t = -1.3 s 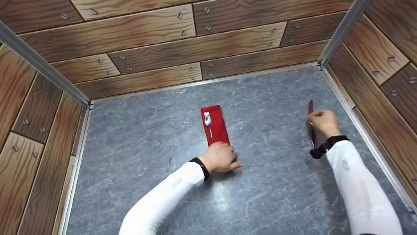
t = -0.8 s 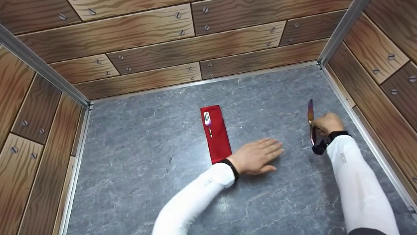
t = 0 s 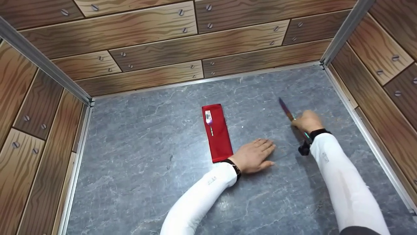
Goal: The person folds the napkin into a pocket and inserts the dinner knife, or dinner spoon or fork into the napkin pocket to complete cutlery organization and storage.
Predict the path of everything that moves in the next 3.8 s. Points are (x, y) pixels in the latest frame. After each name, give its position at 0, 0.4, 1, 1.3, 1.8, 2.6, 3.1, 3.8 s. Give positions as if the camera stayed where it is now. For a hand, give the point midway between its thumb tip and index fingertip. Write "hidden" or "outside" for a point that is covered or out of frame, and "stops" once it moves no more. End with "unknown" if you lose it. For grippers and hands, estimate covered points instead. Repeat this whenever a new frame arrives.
iridescent dinner knife: (294, 121) (264, 112) (236, 118) (229, 121) (228, 115) (220, 104) (218, 117) hidden
left hand: (278, 156) (261, 141) (244, 143) (239, 146) (235, 152) (236, 171) unknown
right hand: (298, 128) (270, 120) (242, 124) (235, 125) (233, 118) (226, 108) (225, 121) unknown

